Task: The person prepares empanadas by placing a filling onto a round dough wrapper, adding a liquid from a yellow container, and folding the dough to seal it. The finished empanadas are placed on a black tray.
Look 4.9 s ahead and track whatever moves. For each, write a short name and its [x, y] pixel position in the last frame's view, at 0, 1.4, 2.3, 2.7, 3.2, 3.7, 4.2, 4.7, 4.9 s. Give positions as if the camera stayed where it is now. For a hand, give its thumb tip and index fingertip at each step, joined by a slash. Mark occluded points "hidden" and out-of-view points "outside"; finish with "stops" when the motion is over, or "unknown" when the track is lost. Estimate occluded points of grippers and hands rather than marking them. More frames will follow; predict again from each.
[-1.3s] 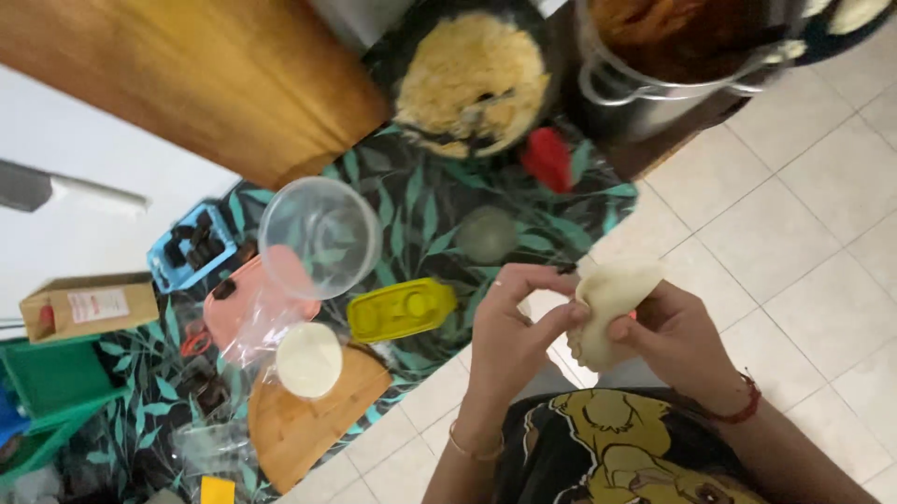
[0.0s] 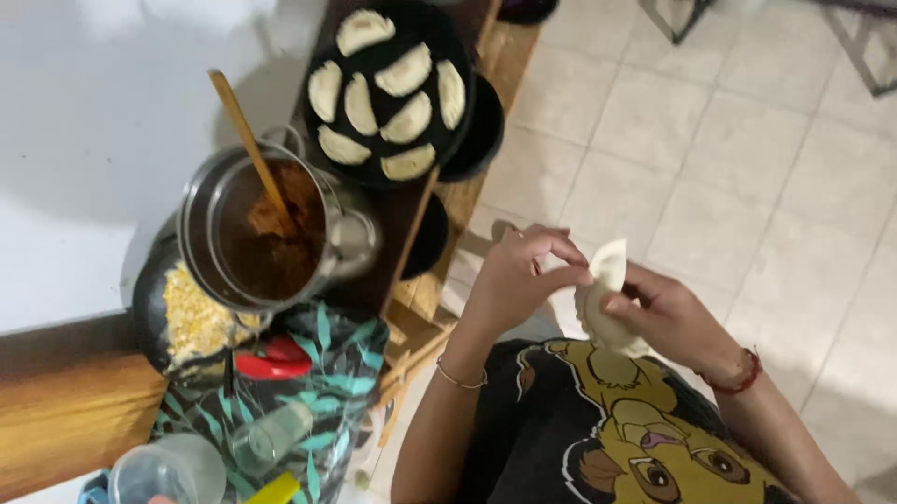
crimped empanada: [605, 298] outside hidden hidden hidden hidden hidden hidden hidden
left hand: [598, 273]/[585, 253] [397, 30]/[367, 58] outside outside outside outside outside outside outside
right hand: [601, 293]/[589, 289] outside outside outside outside outside/[258, 501] outside outside outside

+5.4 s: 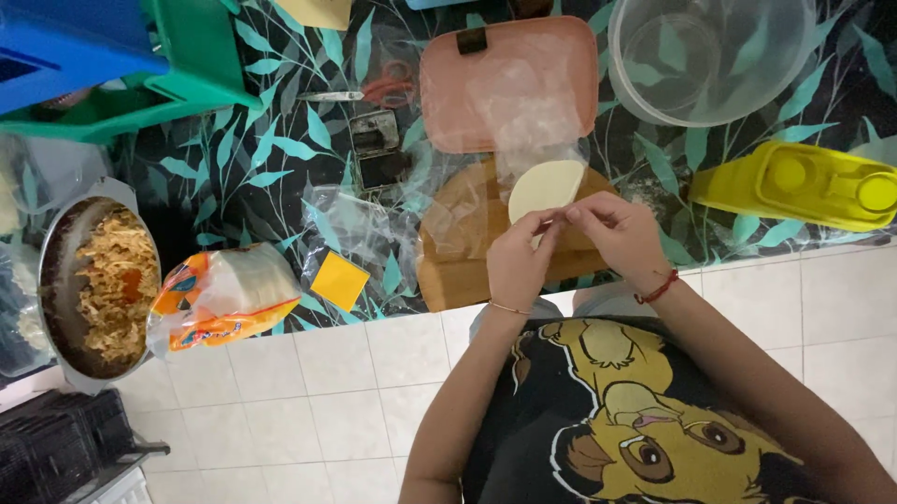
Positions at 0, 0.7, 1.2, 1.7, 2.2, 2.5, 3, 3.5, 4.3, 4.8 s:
round dough wrapper / empanada: hidden hidden hidden [540, 216] [558, 220] [586, 214] [782, 258] outside outside outside
round dough wrapper: [545, 197] [504, 192] [507, 202] [530, 214] [533, 216] [493, 210] [493, 203] [508, 206] stops
clear plastic sheet: [519, 179] [556, 187] [547, 160] stops
left hand: [558, 222]/[560, 215] [454, 197]/[466, 196] [482, 200]/[487, 193] [520, 212]/[525, 204] [503, 209]/[508, 202] [434, 210]/[440, 208] [558, 221]/[540, 200] outside outside outside
right hand: [569, 205]/[566, 212] [624, 195]/[634, 192] [558, 200]/[555, 182] [554, 205]/[534, 196] [556, 221]/[552, 197] [612, 215]/[601, 195] [833, 294]/[803, 262] outside outside outside

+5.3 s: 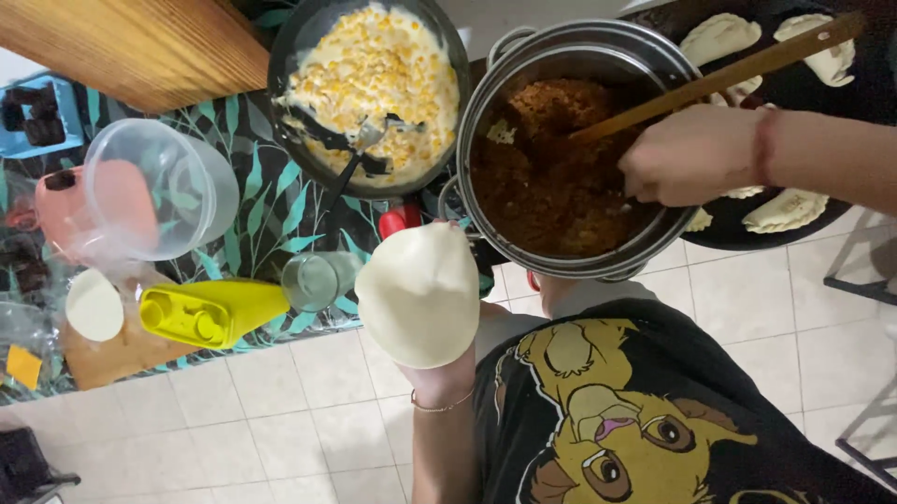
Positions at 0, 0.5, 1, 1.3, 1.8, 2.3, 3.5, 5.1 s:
round dough wrapper / empanada: [419, 295] [513, 208] [545, 198] [547, 193] [544, 191] [529, 192] [520, 197] [214, 396]
metal spoon with black handle: hidden [591, 209] [624, 193] [594, 208] [608, 217] [664, 193] [651, 203] hidden
left hand: [364, 298]/[391, 232] [433, 230]/[455, 171] [468, 197]/[497, 143] [484, 192]/[515, 140] [468, 180]/[507, 134] [462, 173]/[508, 130] [468, 175]/[506, 135] [170, 387]/[211, 346]
right hand: [652, 184]/[670, 196] [633, 249]/[610, 205] [656, 245]/[645, 200] [630, 260]/[606, 213] [666, 249]/[639, 210] [725, 230]/[701, 186] [703, 231]/[692, 204] [371, 339]/[351, 303]

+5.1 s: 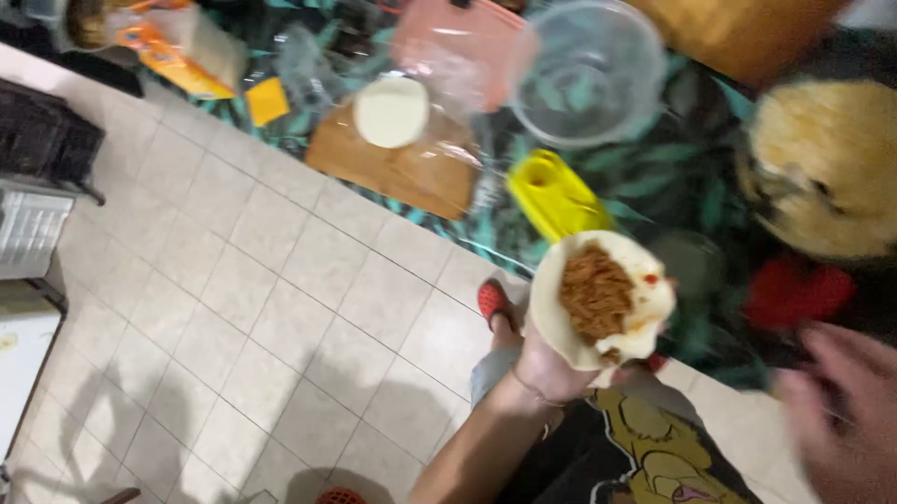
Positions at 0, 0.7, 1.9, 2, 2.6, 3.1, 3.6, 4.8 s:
round dough wrapper / empanada: [600, 301] [425, 223] [443, 221] [438, 220] [393, 218] [509, 285] [575, 304] [625, 336]
yellow plastic container: [558, 200] [512, 241] [470, 223] [474, 224] [543, 203] [549, 199] stops
left hand: [553, 257]/[652, 261] [388, 199]/[428, 183] [415, 204]/[442, 190] [409, 202]/[441, 185] [367, 192]/[396, 180] [469, 255]/[518, 237] [535, 266]/[578, 253] [623, 280]/[679, 334]
right hand: [788, 375]/[807, 332] [509, 238]/[511, 170] [455, 227]/[445, 168] [462, 228]/[451, 165] [540, 243]/[573, 212] [665, 280]/[683, 266] [620, 313]/[582, 250] [663, 357]/[668, 347]

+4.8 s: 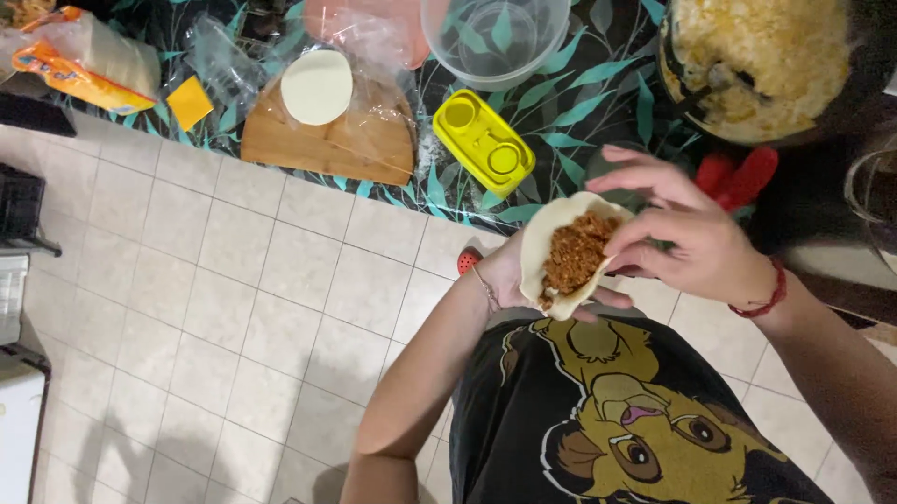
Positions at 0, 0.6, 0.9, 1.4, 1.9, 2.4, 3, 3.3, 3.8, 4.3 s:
round dough wrapper / empanada: [575, 255] [579, 224] [595, 239] [610, 245] [595, 246] [594, 241] [608, 229] [593, 226] [580, 231] [585, 231]
left hand: [567, 204]/[628, 244] [602, 248]/[580, 224] [588, 251]/[581, 204] [552, 260]/[549, 245] [550, 240]/[546, 236] [566, 227]/[555, 228] [585, 217]/[562, 193] [563, 203]/[564, 208] [574, 200]/[571, 201] [619, 218]/[611, 193]
right hand: [608, 262]/[609, 251] [579, 206]/[595, 196] [613, 225]/[592, 183] [649, 231]/[639, 220] [616, 233]/[606, 219] [605, 238]/[600, 208] [590, 257]/[602, 211] [574, 264]/[573, 221] [569, 275]/[570, 231] [570, 272]/[574, 243]

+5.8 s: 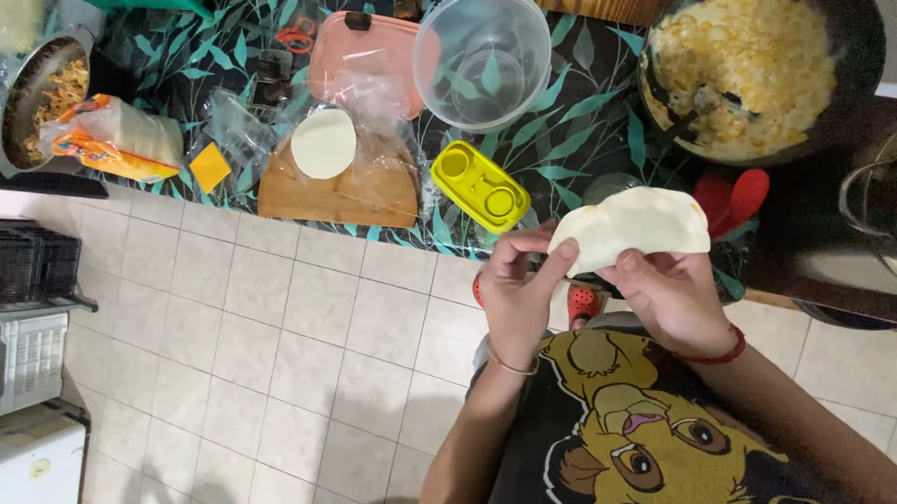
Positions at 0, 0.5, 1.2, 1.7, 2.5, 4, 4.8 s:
round dough wrapper / empanada: [629, 228] [620, 233] [603, 239] [594, 253] [599, 260] outside outside
left hand: [577, 247]/[558, 244] [570, 246]/[545, 242] [564, 248]/[553, 233] [569, 252]/[551, 241] [588, 245]/[569, 232] outside outside
right hand: [633, 259]/[626, 219] [609, 267]/[602, 230] [579, 274]/[573, 241] [574, 291]/[571, 244] [601, 276]/[589, 242] outside/[850, 471] outside

